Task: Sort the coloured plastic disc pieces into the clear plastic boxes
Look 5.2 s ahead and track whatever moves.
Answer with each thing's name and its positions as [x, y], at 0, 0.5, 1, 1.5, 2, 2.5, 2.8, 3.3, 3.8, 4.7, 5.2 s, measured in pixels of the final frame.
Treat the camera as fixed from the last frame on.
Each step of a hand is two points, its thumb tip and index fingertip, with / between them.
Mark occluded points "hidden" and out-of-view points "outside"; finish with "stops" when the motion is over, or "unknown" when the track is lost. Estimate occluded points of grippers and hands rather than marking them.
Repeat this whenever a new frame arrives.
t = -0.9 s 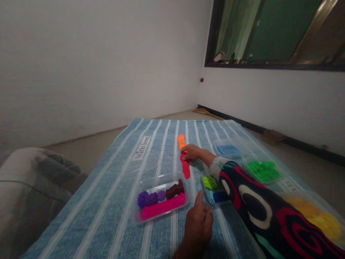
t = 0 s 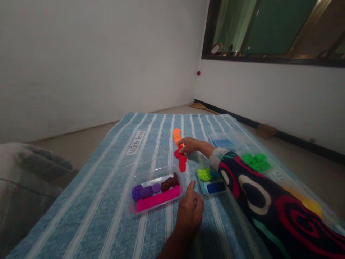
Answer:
right hand: [181, 153]/[178, 146] [199, 152]/[196, 147] [201, 160]/[197, 155] [199, 162]/[196, 158] [200, 166]/[196, 163] [201, 167]/[197, 165] [200, 168]/[198, 165] [201, 167]/[200, 166] [205, 157]/[205, 161] [212, 165]/[210, 166] [216, 163]/[215, 166]

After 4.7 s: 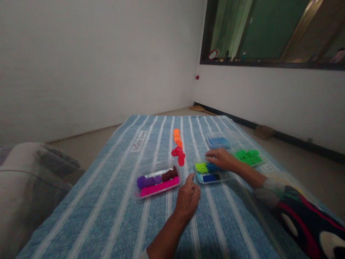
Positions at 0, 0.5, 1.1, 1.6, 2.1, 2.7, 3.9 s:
right hand: [207, 159]/[205, 160] [209, 157]/[209, 160] [216, 171]/[213, 169] [217, 176]/[214, 175] [217, 177]/[213, 174] [225, 161]/[222, 162] [216, 176]/[214, 177]

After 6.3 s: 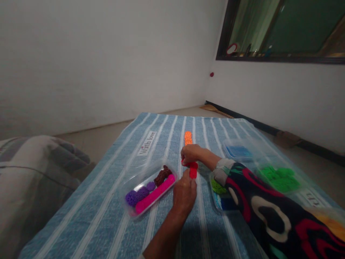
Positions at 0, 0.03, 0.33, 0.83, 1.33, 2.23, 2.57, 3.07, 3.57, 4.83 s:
left hand: [192, 180]/[192, 171] [192, 180]/[192, 171] [192, 180]/[192, 170] [192, 180]/[193, 172] [193, 180]/[193, 172] [194, 180]/[193, 172] [193, 179]/[194, 172] [194, 178]/[194, 173] [191, 178]/[192, 174] [198, 175]/[194, 160]
right hand: [184, 164]/[184, 159] [185, 165]/[184, 160] [184, 157]/[184, 157] [188, 148]/[188, 151] [188, 149]/[190, 151] [190, 154]/[195, 156] [191, 156]/[197, 159] [192, 157]/[198, 160] [191, 160]/[197, 163] [200, 166]/[204, 169]

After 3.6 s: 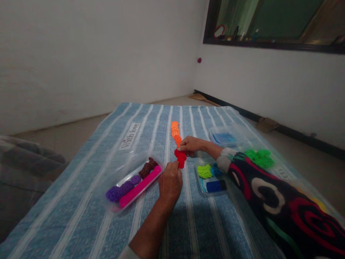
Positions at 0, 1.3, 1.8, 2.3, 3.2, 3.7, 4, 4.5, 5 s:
bunch of red plastic discs: [181, 157] [184, 159] [184, 158] [181, 156] [184, 163] [190, 170] [194, 171] [194, 176] [188, 189]
left hand: [178, 169]/[179, 165] [184, 165]/[180, 151] [188, 163]/[184, 160] [185, 162]/[183, 158] [194, 168]/[188, 160] [201, 176]/[192, 168] [205, 177]/[195, 168] [205, 180]/[197, 169] [205, 192]/[194, 180]
right hand: [177, 152]/[183, 154] [186, 157]/[190, 159] [190, 167]/[188, 161] [186, 164]/[184, 161] [190, 165]/[189, 155] [210, 184]/[204, 182] [205, 183]/[197, 165] [196, 180]/[195, 174] [188, 191]/[187, 186]

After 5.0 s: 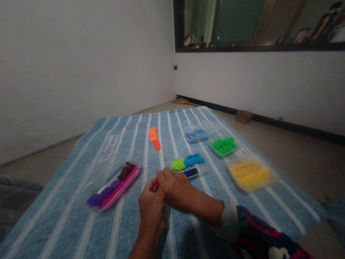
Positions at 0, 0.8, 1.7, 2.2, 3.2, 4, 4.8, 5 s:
bunch of red plastic discs: [158, 183] [161, 192] [169, 204] [171, 206] [175, 197] [175, 198] [173, 178] [174, 178]
left hand: [171, 182]/[163, 175] [176, 195]/[168, 184] [182, 212]/[177, 196] [184, 209]/[178, 196] [183, 204]/[176, 194] [183, 204]/[176, 194] [182, 182]/[175, 175] [183, 182]/[175, 175]
right hand: [158, 184]/[159, 181] [164, 195]/[162, 191] [175, 214]/[170, 203] [175, 214]/[171, 203] [178, 180]/[176, 175] [178, 180]/[178, 178] [180, 180]/[181, 179] [183, 179]/[183, 180]

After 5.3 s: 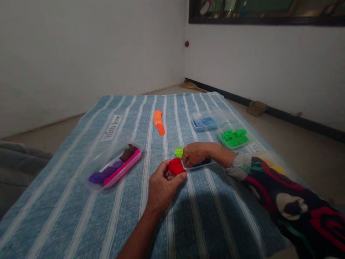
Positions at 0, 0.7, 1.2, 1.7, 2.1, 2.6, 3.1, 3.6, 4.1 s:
bunch of red plastic discs: [176, 167] [182, 157] [189, 160] [188, 161] [187, 163] stops
left hand: [186, 173]/[178, 163] [187, 161]/[179, 154] [191, 160]/[183, 153] [194, 159]/[185, 158] [193, 161]/[185, 158] [180, 163]/[179, 164] [181, 164]/[181, 165] [181, 164]/[184, 163] [178, 161]/[180, 160]
right hand: [189, 166]/[189, 169] [198, 164]/[199, 167] [197, 163]/[198, 165] [198, 164]/[196, 165] [199, 163]/[195, 166] [196, 164]/[192, 165] [197, 166]/[189, 161] [200, 162]/[190, 158] [197, 163]/[191, 161]

